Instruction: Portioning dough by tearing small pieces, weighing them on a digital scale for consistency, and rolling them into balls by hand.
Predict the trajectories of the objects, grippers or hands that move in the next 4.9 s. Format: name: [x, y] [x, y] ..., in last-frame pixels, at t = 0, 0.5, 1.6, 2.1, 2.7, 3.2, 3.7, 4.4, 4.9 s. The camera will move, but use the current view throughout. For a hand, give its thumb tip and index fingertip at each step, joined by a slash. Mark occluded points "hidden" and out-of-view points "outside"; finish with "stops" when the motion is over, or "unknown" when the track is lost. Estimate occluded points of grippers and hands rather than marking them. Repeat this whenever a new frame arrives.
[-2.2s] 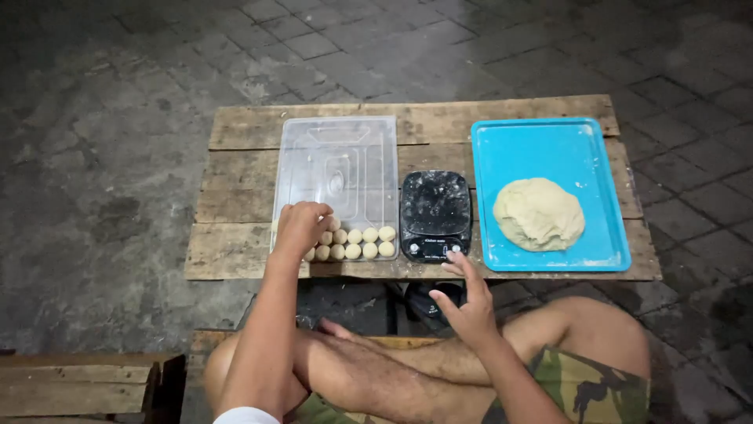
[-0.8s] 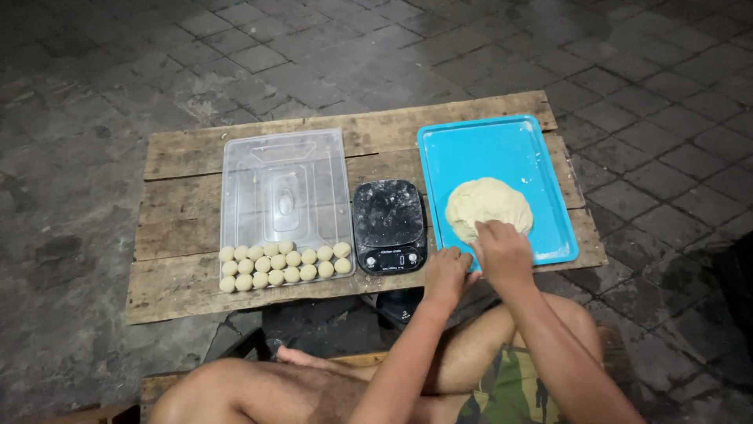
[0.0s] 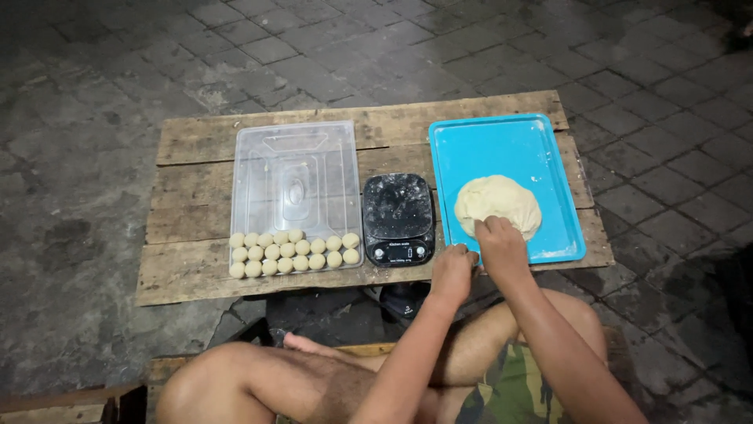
small dough piece: hidden [497, 243] [519, 226] [474, 235] [460, 246] [427, 235] [391, 208] stops
left hand: [477, 269]/[474, 262] [480, 265]/[470, 263] [479, 268]/[470, 263] [469, 243]/[467, 238] [457, 254]/[452, 236] [423, 237]/[418, 223] [388, 208]/[384, 193] [423, 384]/[429, 362] [421, 376]/[421, 355]
right hand: [479, 233]/[478, 225] [498, 241]/[504, 236] [519, 223]/[523, 214] [489, 239]/[488, 219] [462, 252]/[461, 239] [461, 248]/[458, 228] [487, 233]/[495, 217] [491, 239]/[499, 229] [482, 241]/[497, 227]

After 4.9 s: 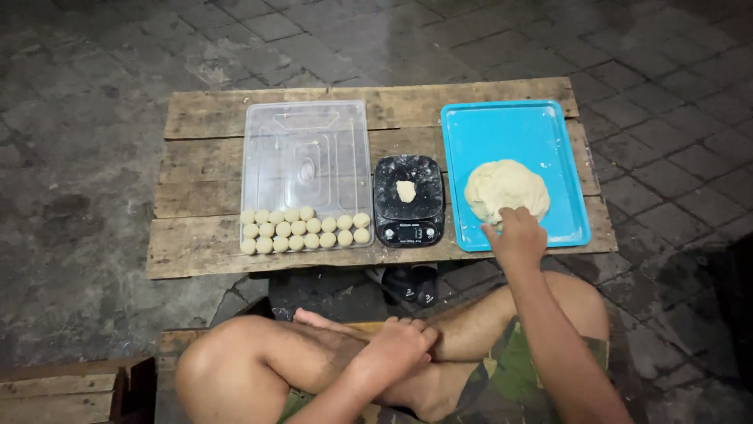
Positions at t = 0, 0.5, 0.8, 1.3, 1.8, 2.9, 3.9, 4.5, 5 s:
left hand: [426, 356]/[427, 336] [424, 351]/[423, 334] [421, 350]/[418, 334] [425, 342]/[423, 338] [425, 344]/[426, 336] [418, 334]/[414, 329] stops
right hand: [487, 228]/[502, 214] [499, 221]/[502, 217] [477, 221]/[477, 216] [397, 216]/[405, 188] [405, 194]/[410, 179] [526, 227]/[539, 220] [529, 228]/[539, 229] [554, 208]/[554, 206] [505, 213]/[499, 205]

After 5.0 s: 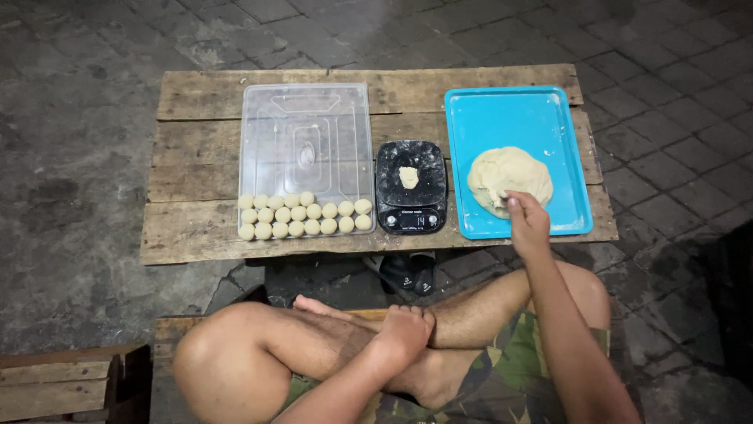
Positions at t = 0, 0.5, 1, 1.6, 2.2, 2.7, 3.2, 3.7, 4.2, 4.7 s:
small dough piece: [408, 177] [408, 177] [408, 177] [408, 177] [408, 177] [408, 177] [408, 177] [408, 177] [424, 157] [409, 269]
right hand: [513, 203]/[506, 195] [505, 202]/[504, 199] [446, 195]/[442, 190] [422, 173]/[428, 167] [526, 204]/[531, 192] [513, 201]/[518, 192] [500, 206]/[504, 193] [407, 190]/[409, 171] [427, 164]/[427, 156] [412, 288]/[414, 268]

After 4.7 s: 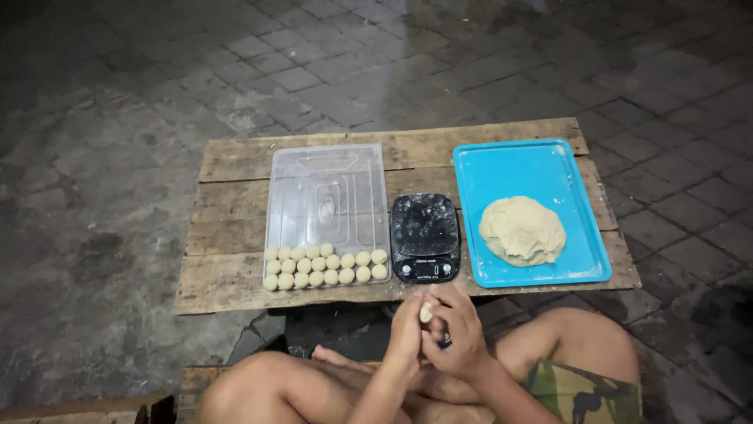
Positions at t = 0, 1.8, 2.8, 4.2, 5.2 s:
left hand: [418, 300]/[433, 308] [431, 364]/[432, 302] [407, 343]/[413, 297] [418, 379]/[420, 310] [434, 338]/[440, 291]
right hand: [429, 332]/[429, 312] [441, 351]/[441, 287] [412, 359]/[411, 297] [418, 354]/[429, 288] [429, 345]/[439, 288]

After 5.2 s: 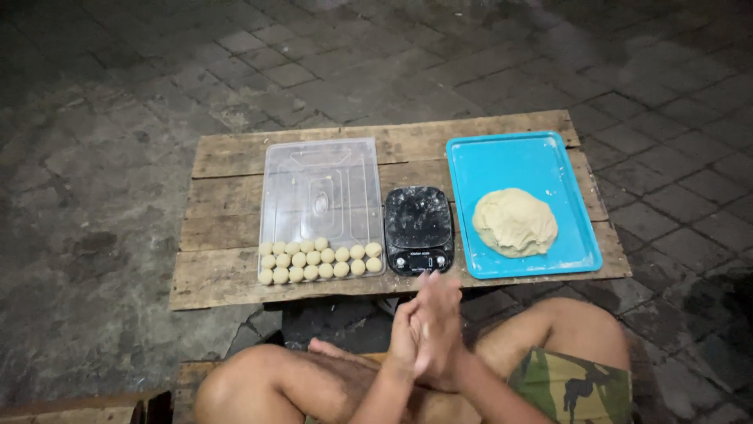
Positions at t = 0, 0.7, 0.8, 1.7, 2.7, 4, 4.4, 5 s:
small dough piece: hidden hidden hidden [423, 320] [420, 326] [344, 239] stops
left hand: [429, 329]/[434, 283] [411, 315]/[437, 296] [414, 314]/[433, 290] [386, 281]/[435, 275] [377, 289]/[424, 276] [436, 296]/[452, 299] [404, 315]/[418, 315] [375, 365]/[386, 360]
right hand: [423, 336]/[433, 279] [414, 362]/[419, 299] [414, 384]/[410, 312] [429, 345]/[425, 300] [424, 342]/[416, 313] [342, 249]/[340, 229] [339, 243]/[344, 235] [337, 244]/[342, 232]

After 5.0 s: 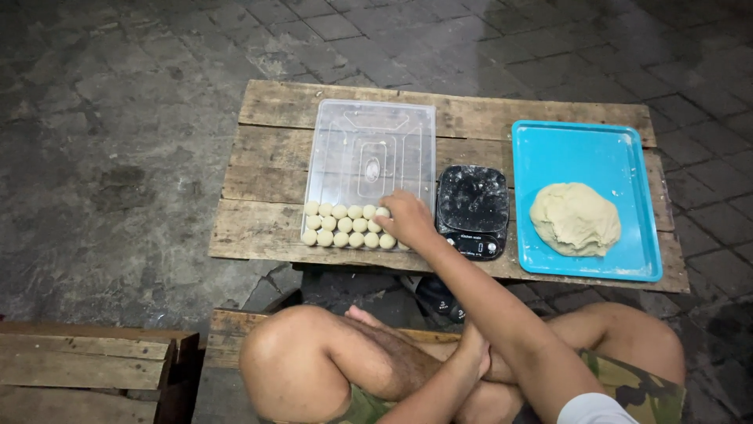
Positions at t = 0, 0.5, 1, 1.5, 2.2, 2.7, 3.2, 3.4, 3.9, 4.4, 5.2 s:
left hand: [401, 345]/[411, 341] [491, 301]/[493, 296] [511, 320]/[504, 303] [547, 278]/[553, 264] [545, 265]/[549, 263] [545, 265]/[550, 262] [545, 265]/[550, 263] [546, 264]/[551, 263] [549, 263]/[552, 261] [558, 270]/[549, 263] [558, 273]/[548, 266]
right hand: [377, 219]/[383, 207] [368, 257]/[373, 213] [542, 226]/[551, 199] [568, 248]/[597, 220] [575, 248]/[595, 229] [577, 246]/[593, 232] [580, 244]/[590, 235] [575, 247]/[599, 224] [590, 246]/[596, 239] [578, 246]/[603, 225] [608, 226]/[607, 218]

